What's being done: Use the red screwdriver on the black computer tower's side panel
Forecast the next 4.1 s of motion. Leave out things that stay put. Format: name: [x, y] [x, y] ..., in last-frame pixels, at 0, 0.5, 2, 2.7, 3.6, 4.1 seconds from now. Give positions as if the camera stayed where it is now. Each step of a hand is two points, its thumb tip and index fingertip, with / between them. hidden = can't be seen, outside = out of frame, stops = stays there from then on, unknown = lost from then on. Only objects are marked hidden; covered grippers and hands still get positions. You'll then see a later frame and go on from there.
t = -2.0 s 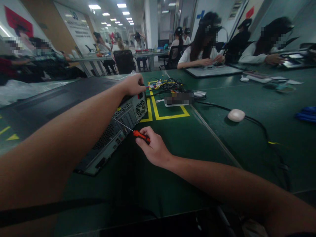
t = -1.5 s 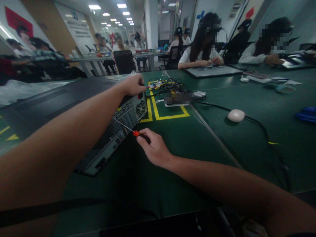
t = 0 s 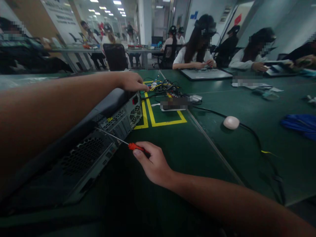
left hand: [147, 90]/[139, 91] [152, 98]/[151, 96] [148, 109]/[149, 101] [150, 108]/[153, 102] stops
right hand: [129, 150]/[129, 148] [131, 156]/[139, 151] [127, 153]/[132, 153] [129, 156]/[135, 153] [129, 155]/[134, 154] [128, 156]/[131, 151]

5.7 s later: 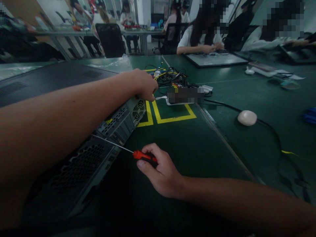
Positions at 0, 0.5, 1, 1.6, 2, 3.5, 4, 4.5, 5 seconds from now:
right hand: [134, 162]/[140, 158] [136, 157]/[137, 162] [133, 166]/[140, 157] [133, 164]/[140, 156] [132, 163]/[139, 157] [132, 163]/[140, 157] [132, 162]/[138, 158] [134, 157]/[134, 160] [131, 168]/[139, 156]

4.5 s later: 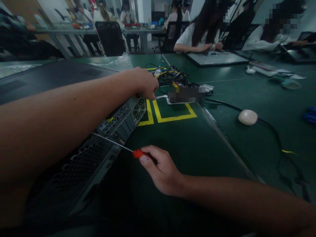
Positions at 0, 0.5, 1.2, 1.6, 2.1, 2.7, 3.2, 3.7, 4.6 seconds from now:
right hand: [135, 156]/[135, 159] [131, 166]/[139, 155] [133, 163]/[141, 156] [133, 163]/[141, 157] [134, 158]/[138, 160] [132, 164]/[140, 156] [132, 163]/[140, 157] [132, 163]/[139, 157] [134, 159]/[136, 162]

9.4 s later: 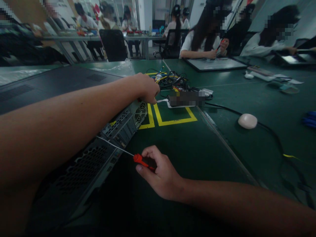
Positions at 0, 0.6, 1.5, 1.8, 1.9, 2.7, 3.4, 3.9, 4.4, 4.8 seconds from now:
right hand: [134, 169]/[142, 161] [133, 168]/[141, 161] [133, 166]/[139, 163] [134, 164]/[136, 163] [134, 164]/[135, 163] [132, 168]/[137, 167] [130, 171]/[144, 164] [133, 162]/[139, 165] [128, 171]/[142, 162] [131, 167]/[141, 161]

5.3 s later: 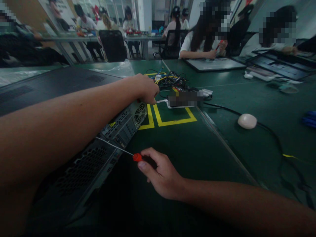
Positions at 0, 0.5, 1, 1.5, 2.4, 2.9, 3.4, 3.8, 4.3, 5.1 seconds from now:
red and black screwdriver: [137, 157] [137, 157] [137, 158] [137, 158] [136, 158] [135, 156] [135, 156] [143, 150] [144, 149] [134, 154]
left hand: [154, 105]/[156, 97] [154, 105]/[156, 98] [154, 105]/[156, 98] [153, 105]/[154, 99] [154, 106]/[156, 98] [154, 94]/[152, 88] [144, 88]/[140, 88] [146, 85]/[147, 85] [146, 85]/[149, 86] [141, 87]/[143, 87]
right hand: [132, 163]/[137, 163] [132, 163]/[136, 163] [133, 163]/[136, 165] [134, 162]/[138, 166] [131, 169]/[142, 162] [132, 163]/[136, 163] [135, 167]/[144, 160] [140, 157]/[144, 155] [140, 154]/[141, 152] [134, 166]/[139, 158]

